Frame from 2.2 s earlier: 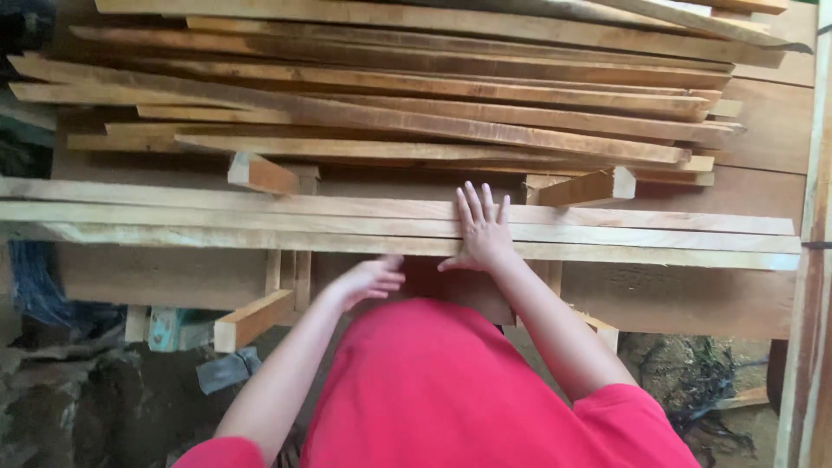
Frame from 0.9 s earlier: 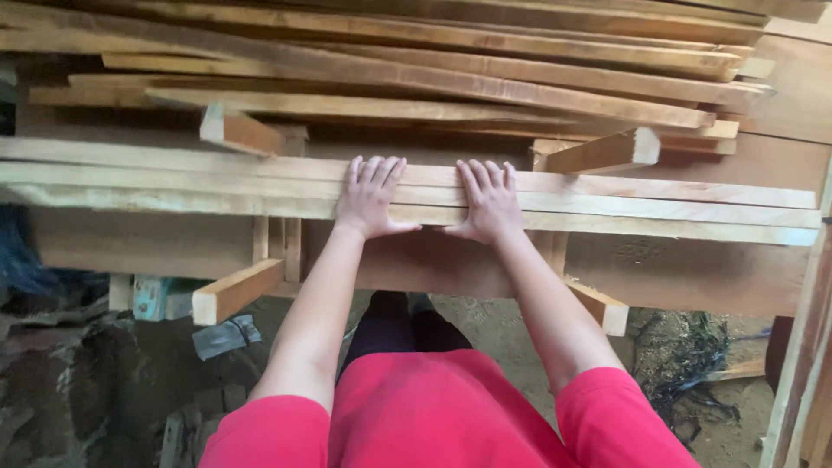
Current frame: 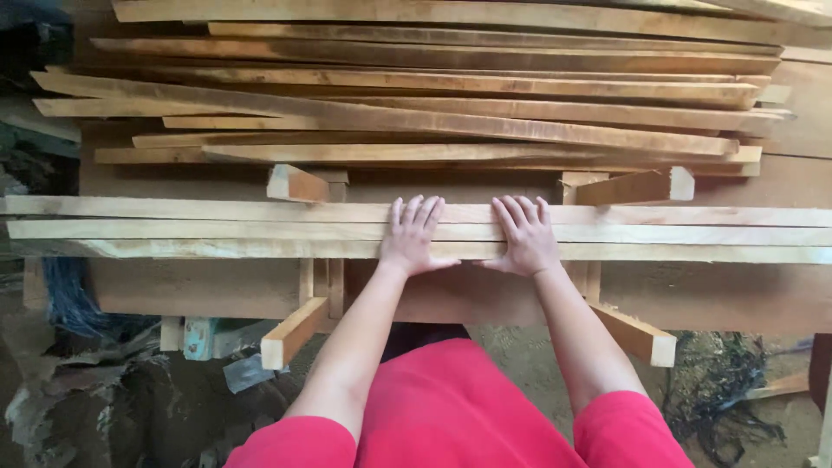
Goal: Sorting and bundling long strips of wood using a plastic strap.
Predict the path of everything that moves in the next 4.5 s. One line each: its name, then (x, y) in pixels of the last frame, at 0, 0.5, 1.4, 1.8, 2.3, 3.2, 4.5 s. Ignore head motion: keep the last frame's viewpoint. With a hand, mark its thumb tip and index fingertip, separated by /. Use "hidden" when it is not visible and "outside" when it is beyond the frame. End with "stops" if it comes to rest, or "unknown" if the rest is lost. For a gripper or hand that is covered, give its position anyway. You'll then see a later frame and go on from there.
dark blue-grey plastic strap: hidden hidden hidden hidden (157, 296) (197, 308) (233, 219)
left hand: (449, 265)/(442, 201) (450, 267)/(436, 203) (175, 289)/(159, 270) (111, 311)/(106, 293) (109, 317)/(117, 293) (129, 302)/(124, 286) (237, 286)/(278, 267)
right hand: (484, 265)/(493, 199) (477, 271)/(487, 202) (160, 305)/(155, 275) (96, 290)/(110, 275) (142, 281)/(166, 279) (156, 275)/(180, 280) (243, 208)/(275, 218)

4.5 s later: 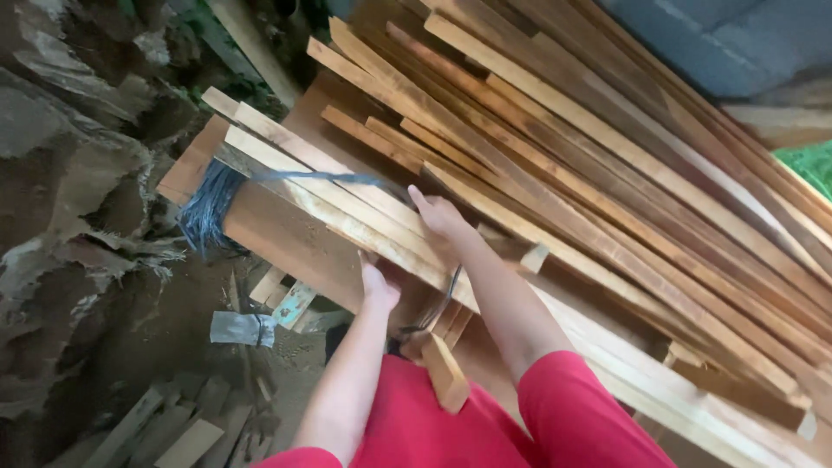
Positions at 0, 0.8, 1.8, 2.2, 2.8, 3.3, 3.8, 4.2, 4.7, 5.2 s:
dark blue-grey plastic strap: (390, 189) (442, 282) (406, 260) (402, 226) (396, 212) (426, 186) (417, 206) (400, 208) (413, 217) (405, 224)
left hand: (354, 242)/(382, 246) (385, 280)/(393, 289) (384, 260)/(395, 272) (409, 250)/(407, 261) (408, 219)/(410, 243) (409, 239)/(410, 256) (415, 229)/(419, 239) (414, 229)/(417, 248) (428, 216)/(424, 211) (451, 198)/(437, 188)
right hand: (413, 189)/(415, 209) (416, 207)/(429, 222) (434, 243)/(430, 234) (420, 205)/(421, 186) (411, 228)/(406, 216) (426, 204)/(417, 205) (413, 219)/(415, 192) (415, 226)/(413, 220) (416, 222)/(417, 226) (413, 228)/(416, 230)

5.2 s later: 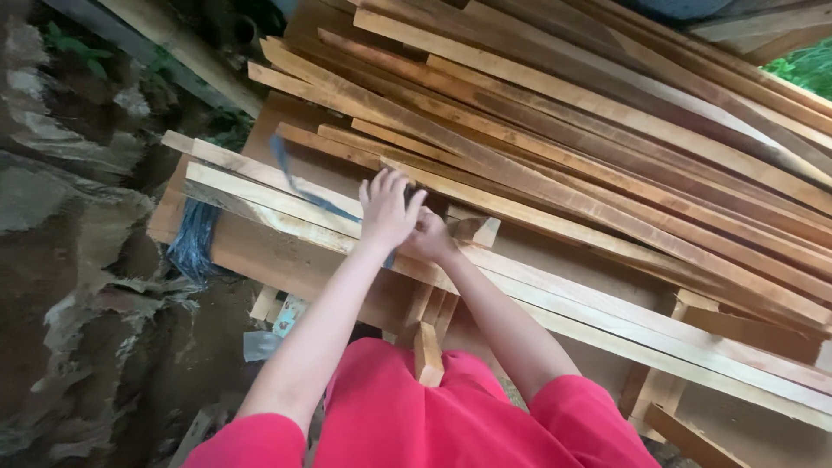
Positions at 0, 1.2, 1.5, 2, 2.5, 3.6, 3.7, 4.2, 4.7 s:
left hand: (425, 192)/(411, 185) (399, 217)/(392, 219) (401, 210)/(395, 209) (394, 215)/(392, 220) (395, 225)/(392, 220) stops
right hand: (399, 228)/(403, 230) (401, 223)/(396, 221) (400, 221)/(401, 225) (398, 216)/(400, 225) (393, 216)/(404, 210) (406, 222)/(405, 215) (409, 224)/(409, 217) (411, 225)/(413, 217) (407, 213)/(403, 201)

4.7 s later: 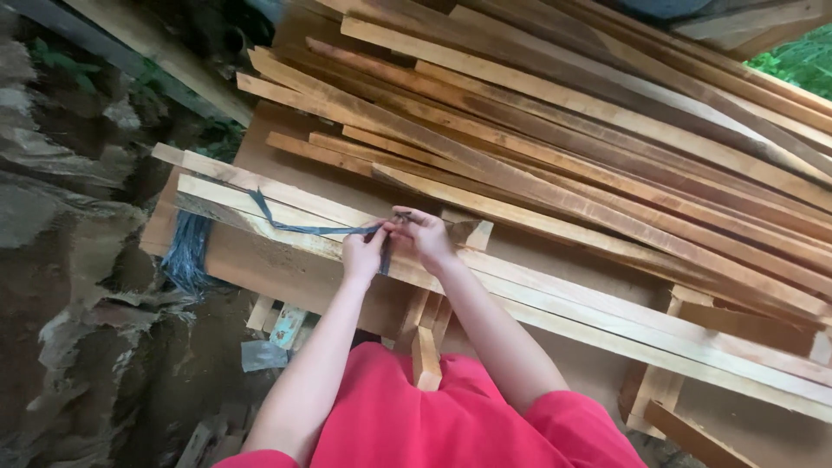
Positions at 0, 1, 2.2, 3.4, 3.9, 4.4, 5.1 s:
dark blue-grey plastic strap: (387, 234) (393, 237) (400, 226) (391, 229) (399, 219) stops
left hand: (390, 229)/(390, 225) (394, 237)/(388, 242) (397, 250)/(395, 269) (388, 245)/(393, 262) (406, 184)/(410, 205) (394, 190)/(404, 202) (399, 221)/(398, 228)
right hand: (401, 219)/(396, 208) (403, 196)/(408, 203) (406, 190)/(412, 201) (400, 224)/(400, 226) (409, 220)/(400, 224) (405, 223)/(398, 223) (402, 219)/(398, 223)

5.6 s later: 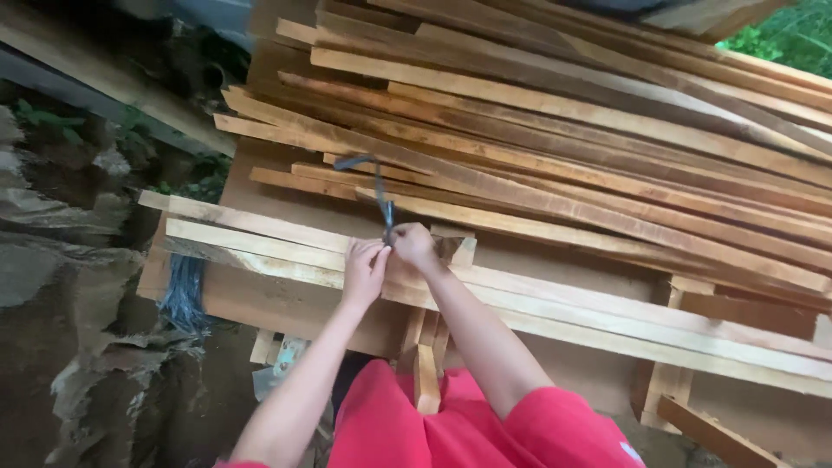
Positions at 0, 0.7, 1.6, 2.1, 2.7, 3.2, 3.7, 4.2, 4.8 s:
left hand: (389, 245)/(391, 253) (383, 206)/(383, 210) (387, 230)/(384, 226) (383, 234)/(383, 233) (384, 231)/(383, 232) (380, 225)/(379, 236) (383, 208)/(374, 214) (383, 201)/(384, 212) (381, 204)/(381, 210)
right hand: (390, 237)/(386, 238) (378, 231)/(376, 225) (386, 223)/(382, 226) (388, 232)/(379, 227) (385, 245)/(392, 236) (390, 235)/(396, 235) (391, 260)/(392, 259) (395, 235)/(392, 247) (400, 237)/(392, 247)

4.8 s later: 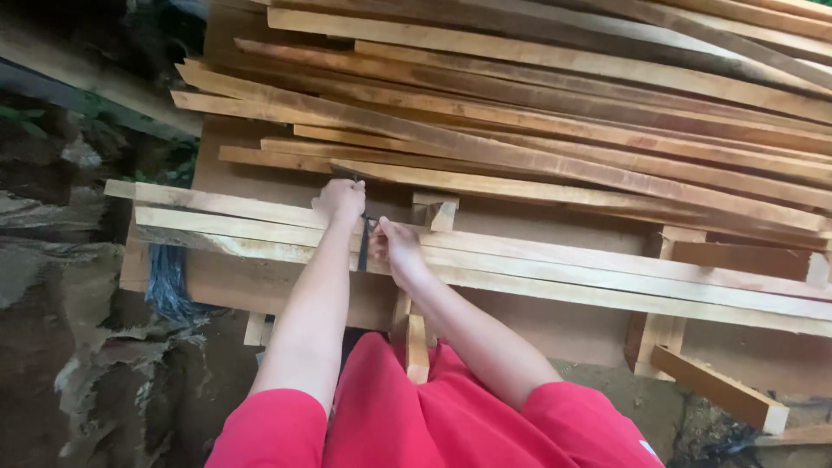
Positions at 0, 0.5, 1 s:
left hand: (361, 187)/(362, 193) (360, 180)/(361, 188) (374, 254)/(351, 221)
right hand: (382, 221)/(374, 232) (369, 244)/(371, 252) (367, 270)/(382, 221)

